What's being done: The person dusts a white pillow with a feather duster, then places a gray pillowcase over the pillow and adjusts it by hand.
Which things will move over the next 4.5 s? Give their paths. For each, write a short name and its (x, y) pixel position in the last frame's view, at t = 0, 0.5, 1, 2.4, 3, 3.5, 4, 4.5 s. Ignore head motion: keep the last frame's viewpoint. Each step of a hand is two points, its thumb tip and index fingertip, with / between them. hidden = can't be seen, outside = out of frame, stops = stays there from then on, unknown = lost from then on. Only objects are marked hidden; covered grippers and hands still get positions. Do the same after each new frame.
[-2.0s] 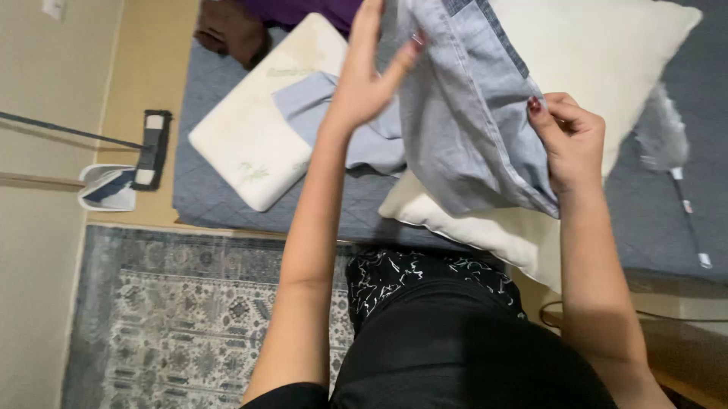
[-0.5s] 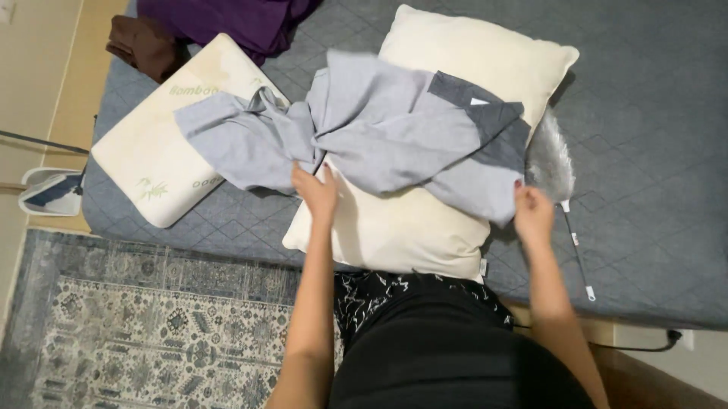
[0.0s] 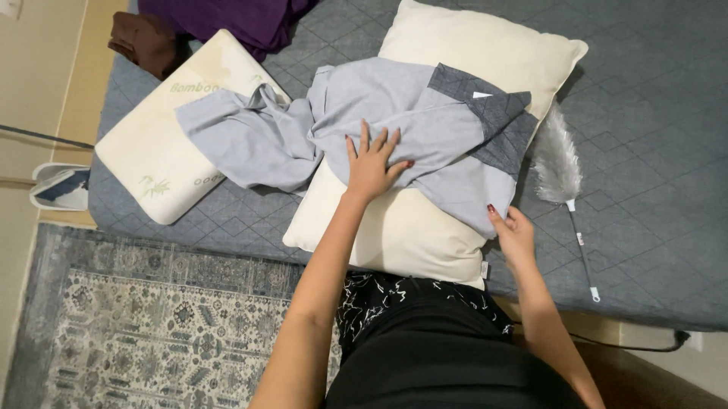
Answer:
gray diamond-patterned pillowcase with pale inside: (421, 139) (403, 160) (401, 160) outside (425, 88) (435, 82) (447, 130) (464, 142)
left hand: (408, 165)/(397, 130) (300, 184)/(300, 184) (362, 144)/(353, 129) (237, 36)/(233, 14) (411, 156)/(399, 126) (395, 112)/(396, 125) (472, 229)/(488, 233) (463, 160)/(493, 146)
right hand: (492, 211)/(492, 205) (496, 227)/(494, 232) (504, 161)/(515, 144) unknown

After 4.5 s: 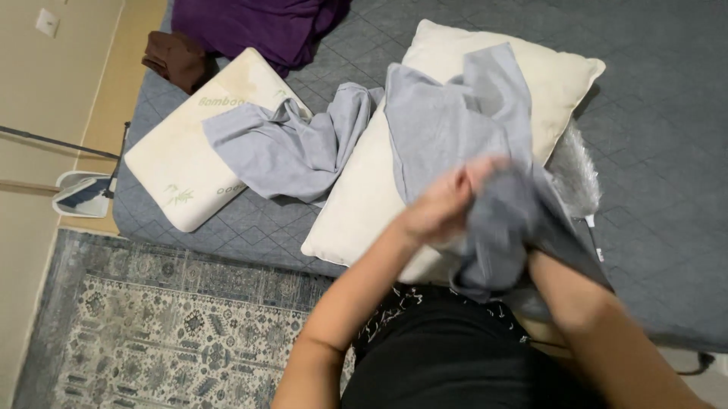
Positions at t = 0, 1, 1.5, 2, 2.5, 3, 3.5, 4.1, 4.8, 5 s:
gray diamond-patterned pillowcase with pale inside: (478, 165) (468, 174) (430, 166) (417, 192) (451, 205) (447, 158) (443, 158) (447, 193) (456, 185) (464, 180)
left hand: (478, 188)/(508, 173) (266, 144)/(275, 131) (340, 148)/(350, 147) (337, 186)/(328, 189) (239, 154)/(252, 155) (428, 197)/(366, 184) (278, 169)/(285, 158) (368, 209)/(371, 207) (485, 207)/(489, 197) (495, 189)/(502, 186)
right hand: (456, 197)/(453, 187) outside (507, 155)/(528, 130) (519, 192)/(525, 178) outside (521, 177)/(540, 161) (622, 173)/(633, 172) (530, 208)/(571, 175) (521, 206)/(527, 192) (489, 225)/(484, 209)

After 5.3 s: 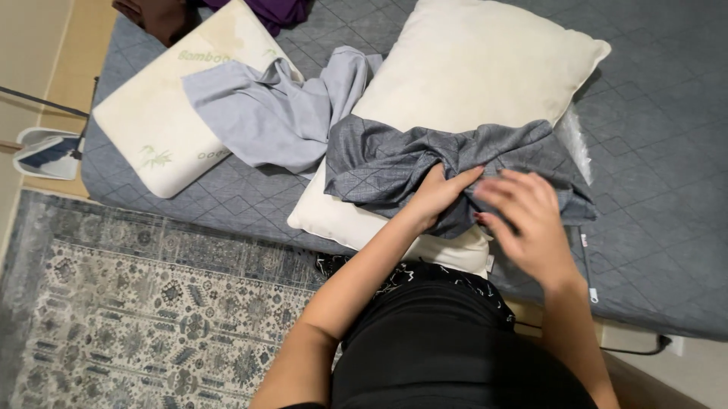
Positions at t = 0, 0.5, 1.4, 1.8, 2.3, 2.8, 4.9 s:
gray diamond-patterned pillowcase with pale inside: (455, 159) (449, 158) (472, 190) (419, 154) (424, 175) (427, 171) (463, 128)
left hand: (479, 171)/(483, 166) (476, 161)/(481, 160) (303, 95)/(337, 96) (256, 123)/(276, 108) (333, 184)/(333, 188) (329, 181)/(278, 180) (204, 149)/(199, 151)
right hand: (482, 215)/(480, 193) (507, 207)/(520, 190) (648, 186)/(641, 189) (566, 123)/(577, 104) (504, 206)/(531, 156) (478, 219)/(497, 192) unknown

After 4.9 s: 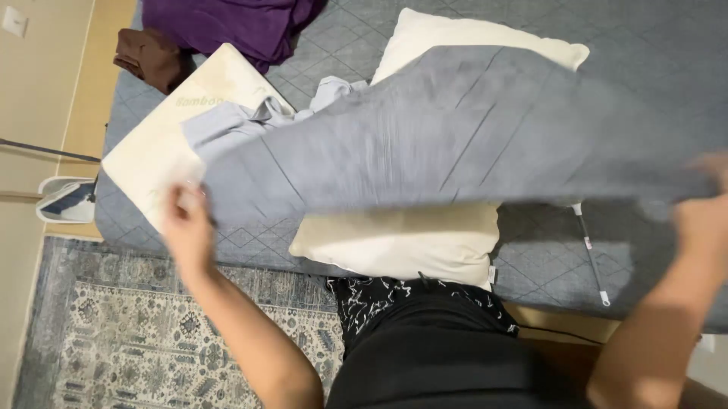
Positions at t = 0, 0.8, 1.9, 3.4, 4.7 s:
gray diamond-patterned pillowcase with pale inside: (444, 142) (425, 179) (393, 174) (378, 170) (375, 154)
left hand: (195, 188)/(192, 190) (227, 238)/(230, 238) (376, 233)/(380, 228) (354, 231)/(333, 216) (466, 180)/(463, 157)

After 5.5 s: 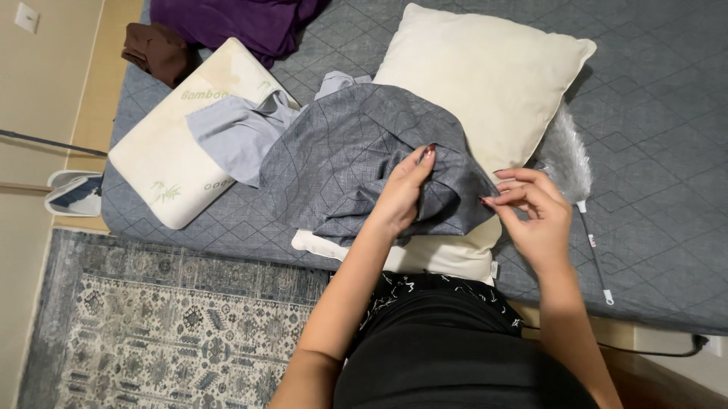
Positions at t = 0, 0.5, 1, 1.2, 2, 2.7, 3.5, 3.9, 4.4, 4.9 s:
gray diamond-patterned pillowcase with pale inside: (370, 159) (365, 159) (365, 158) (366, 161) (373, 162) (370, 167) (383, 162) (454, 161) (406, 162) (418, 158)
left hand: (433, 153)/(447, 151) (417, 150)/(432, 142) (438, 176)/(447, 172) (454, 188)/(463, 193) (462, 203)/(454, 210) (468, 210)/(461, 195) (454, 186)/(449, 153) (358, 225)/(355, 211) (421, 210)/(418, 202) (452, 210)/(431, 194)
right hand: (489, 201)/(495, 196) (464, 207)/(469, 184) (465, 196)/(467, 186) (470, 209)/(474, 195) (510, 184)/(497, 177) (488, 196)/(484, 188) (578, 128)/(586, 134) (712, 87)/(695, 88) (482, 156)/(479, 140) (454, 229)/(462, 218)

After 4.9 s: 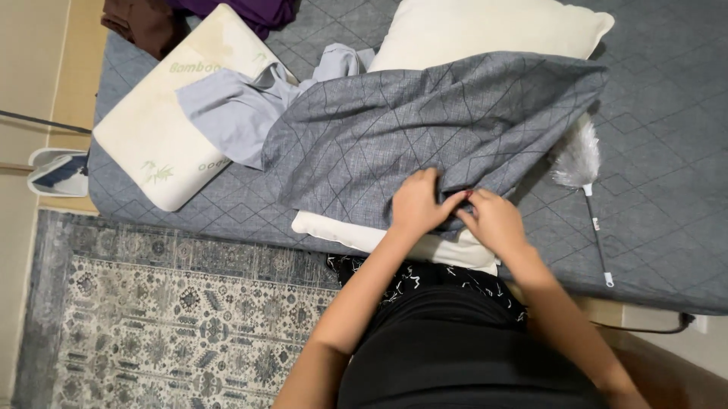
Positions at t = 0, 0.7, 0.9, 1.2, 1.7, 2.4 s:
left hand: (456, 191)/(434, 175) (438, 167)/(444, 176) (436, 164)/(451, 174) (442, 178)/(440, 159) (459, 170)/(451, 152) (466, 183)/(456, 159)
right hand: (456, 211)/(465, 199) (467, 196)/(475, 186) (473, 193)/(482, 175) (488, 184)/(491, 167) (485, 193)/(483, 189) (497, 192)/(484, 172)

